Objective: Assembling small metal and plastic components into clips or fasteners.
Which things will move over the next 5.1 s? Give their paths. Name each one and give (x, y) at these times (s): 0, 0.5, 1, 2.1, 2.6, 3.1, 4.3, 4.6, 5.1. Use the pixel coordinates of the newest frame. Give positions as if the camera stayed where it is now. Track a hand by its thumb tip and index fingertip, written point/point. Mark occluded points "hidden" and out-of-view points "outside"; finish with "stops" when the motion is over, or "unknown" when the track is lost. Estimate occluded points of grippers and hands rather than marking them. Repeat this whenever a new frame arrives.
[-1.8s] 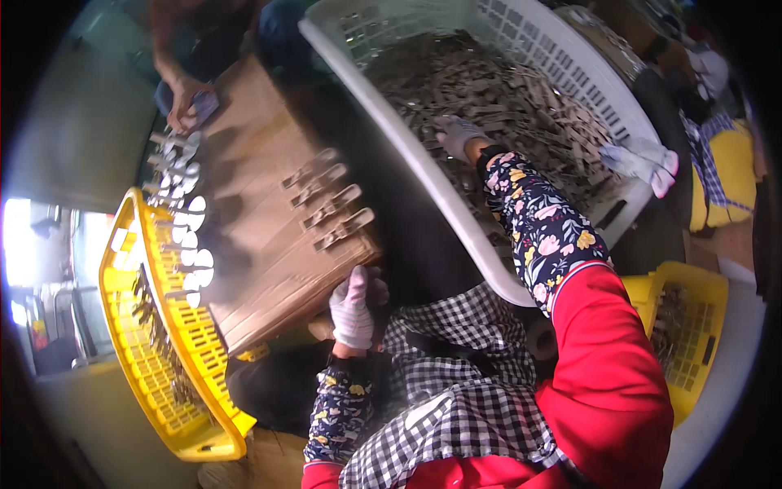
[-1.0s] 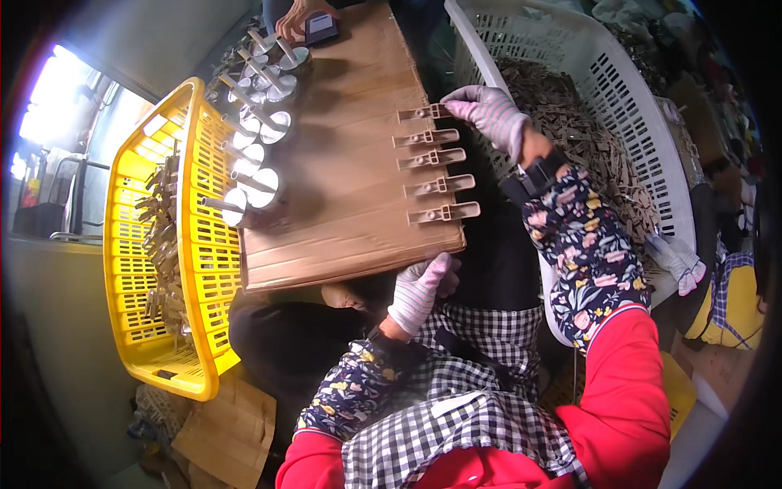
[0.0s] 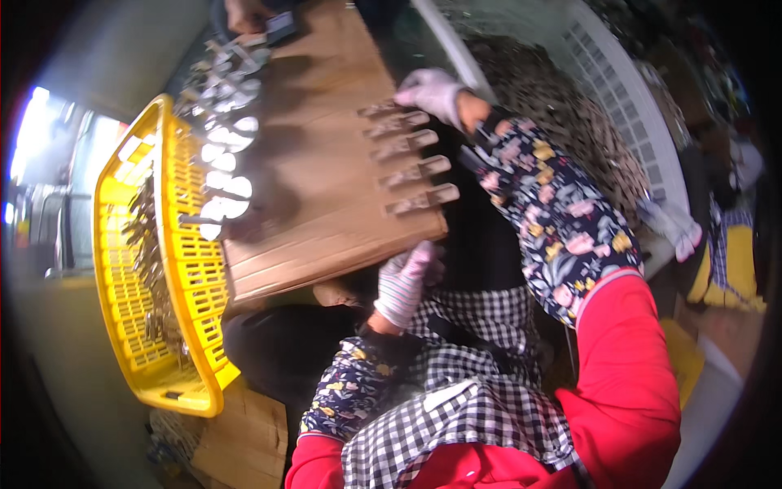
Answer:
round metal holder with stem: (236, 196) (236, 196) (236, 196) (236, 196) (236, 196) (236, 196) (329, 246) (376, 187) (380, 185)
beige plastic clip half: hidden hidden hidden (383, 85) (384, 90) hidden (365, 91) stops
left hand: (427, 245)/(439, 253) (417, 243)/(425, 250) (414, 240)/(426, 247) (432, 250)/(443, 257) (435, 253)/(443, 254) (444, 242)/(455, 249) (424, 218)/(430, 206) (431, 229)/(447, 237) (432, 235)/(448, 240)
right hand: (395, 99)/(402, 96) (559, 175)/(559, 165) (524, 178)/(533, 171) (402, 74)/(400, 75) (399, 76)/(399, 76) (306, 126)/(293, 117) (355, 242)/(318, 214) (401, 215)/(380, 143) (408, 203)/(380, 152)

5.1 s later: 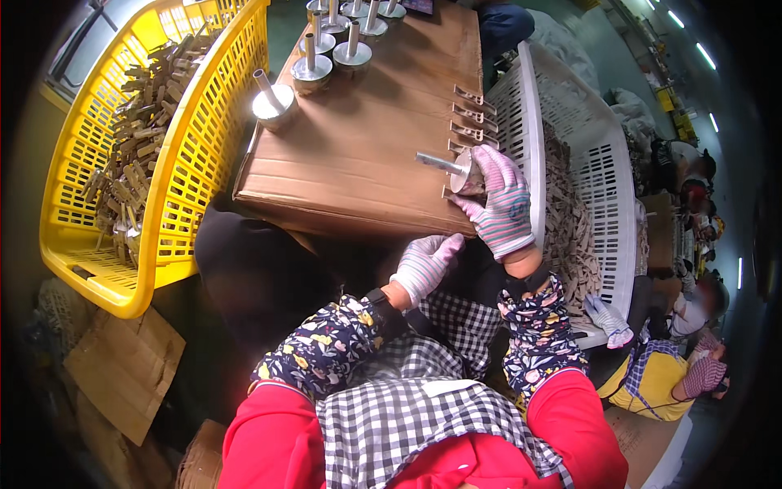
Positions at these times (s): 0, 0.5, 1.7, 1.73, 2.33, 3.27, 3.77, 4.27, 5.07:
round metal holder with stem: (464, 172) (461, 176) (463, 178) (463, 178) (469, 158) (469, 130) (469, 116) (466, 108) (459, 90)
left hand: (461, 236)/(464, 248) (465, 230)/(463, 237) (461, 206)/(445, 161) (462, 204)/(444, 162) (477, 170)/(449, 174) (461, 119)/(447, 130) (470, 106)/(440, 122) (453, 88)/(445, 112) (454, 74)/(440, 89)
right hand: (461, 200)/(478, 149) (479, 216)/(471, 155) (468, 180)/(468, 162) (470, 174)/(469, 161) (476, 160)/(476, 144) (469, 156)/(473, 125) (468, 144)/(479, 97) (469, 141)/(478, 90) (465, 121)/(478, 79)

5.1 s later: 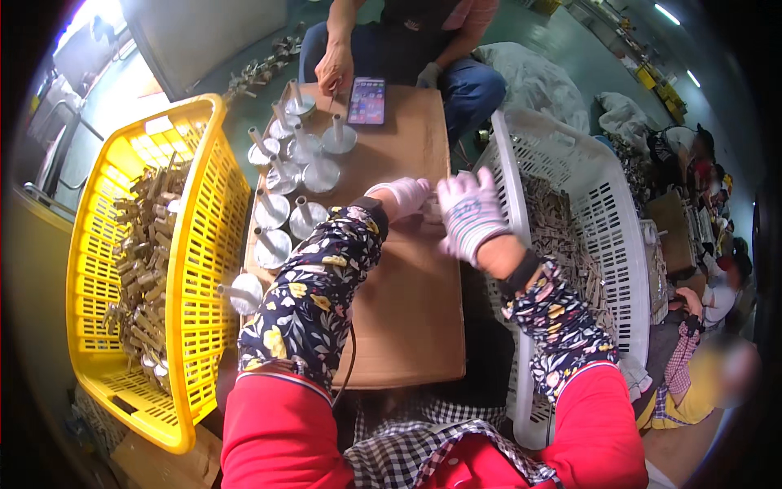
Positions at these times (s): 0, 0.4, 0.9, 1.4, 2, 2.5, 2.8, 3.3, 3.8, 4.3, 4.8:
round metal holder with stem: (433, 208) (432, 180) (441, 149) (428, 198) (418, 317) (424, 276) (427, 259) (436, 216) (415, 176) (429, 154) (435, 162)
left hand: (427, 183)/(417, 198) (432, 162)/(418, 177) (441, 119)/(430, 138) (431, 164)/(420, 180) (425, 299)/(415, 305) (420, 250)/(411, 253) (434, 243)/(419, 243) (435, 189)/(420, 206) (424, 163)/(412, 171) (423, 122)/(414, 141) (433, 129)/(423, 148)
right hand: (445, 238)/(453, 184) (444, 208)/(445, 166) (454, 160)/(448, 124) (443, 220)/(435, 174) (434, 348)/(439, 308) (434, 308)/(442, 249) (446, 283)/(452, 244) (445, 241)/(454, 210) (431, 196)/(432, 152) (439, 161)/(439, 138) (447, 178)/(452, 137)

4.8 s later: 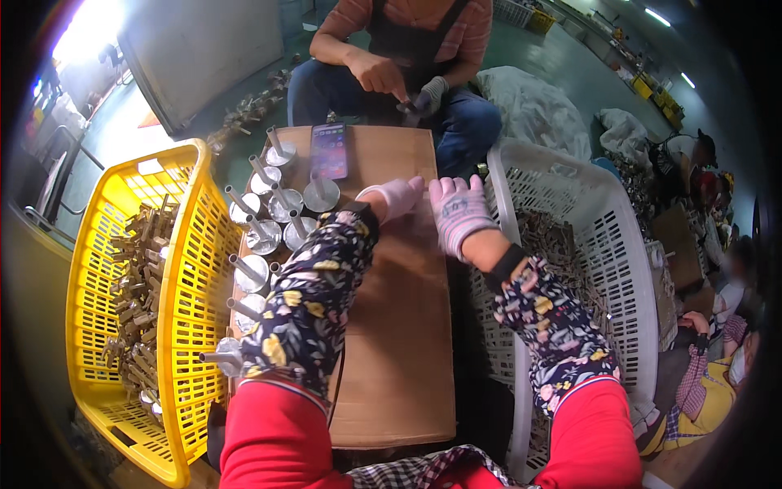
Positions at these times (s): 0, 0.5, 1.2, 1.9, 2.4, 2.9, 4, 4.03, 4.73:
round metal holder with stem: (424, 213) (422, 181) (427, 173) (400, 388) (346, 418) (328, 454) (326, 473) (326, 471) (357, 463)
left hand: (421, 178)/(413, 197) (420, 149)/(413, 166) (425, 145)/(410, 167) (381, 414)/(385, 391) (335, 441)/(336, 424) (320, 474)/(327, 464) outside outside (348, 475)/(351, 455)
right hand: (436, 231)/(441, 186) (436, 192)/(435, 151) (437, 182)/(440, 162) (523, 299)/(458, 302) (391, 488)/(375, 475) (396, 486)/(389, 476) outside/(383, 466) outside/(384, 466) outside/(367, 472)

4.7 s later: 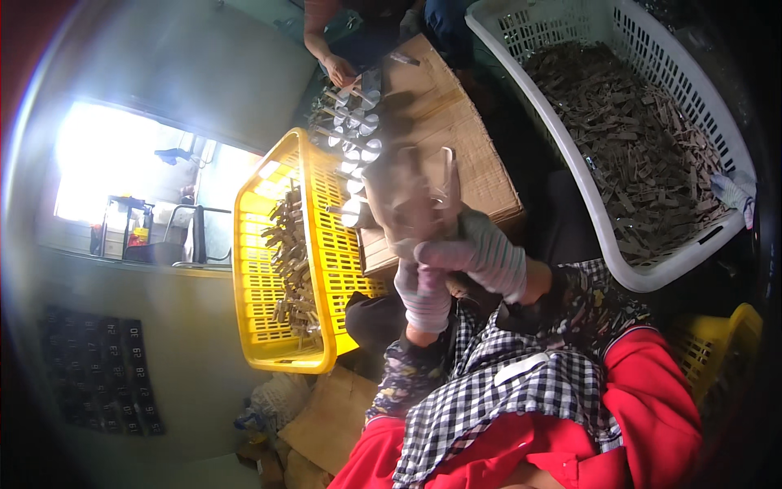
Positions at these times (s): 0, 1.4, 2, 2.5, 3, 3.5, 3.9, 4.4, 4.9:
round metal holder with stem: (415, 218) (407, 260) hidden hidden hidden hidden hidden hidden hidden
clear tape strip: hidden hidden hidden hidden hidden hidden (445, 152) (486, 156) (477, 157)
left hand: (427, 253)/(434, 243) (377, 297)/(435, 296) (277, 276)/(287, 268) (393, 104)/(410, 104) (395, 60)/(448, 70) (432, 86)/(443, 93) (446, 191)/(460, 202) (505, 220)/(515, 229) (510, 214)/(520, 221)
right hand: (429, 250)/(415, 213) (421, 222)/(423, 228) (482, 271)/(484, 268) (589, 242)/(593, 232) (605, 242)/(607, 235) (660, 154)/(656, 153) (594, 162)/(597, 153) (608, 174)/(610, 166) (637, 200)/(637, 191)

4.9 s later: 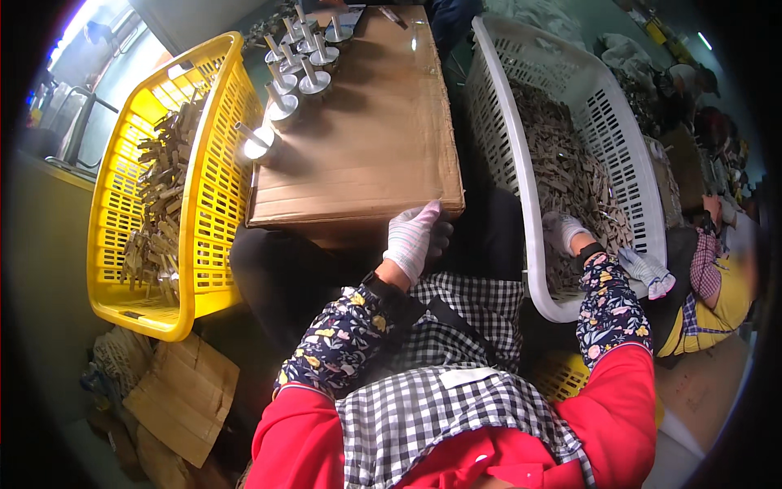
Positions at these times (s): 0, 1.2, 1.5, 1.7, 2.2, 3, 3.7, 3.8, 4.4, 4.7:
beige plastic clip half: hidden hidden hidden hidden hidden hidden (482, 142) (449, 142) (440, 150) (439, 151)
right hand: (543, 236)/(544, 229) (460, 161)/(458, 163) (458, 162)/(456, 164) (456, 163)/(456, 163) (450, 165)/(462, 155) (529, 205)/(535, 201) (498, 147)/(491, 141) (465, 142)/(463, 140) (456, 147)/(455, 145) (453, 149)/(455, 146)

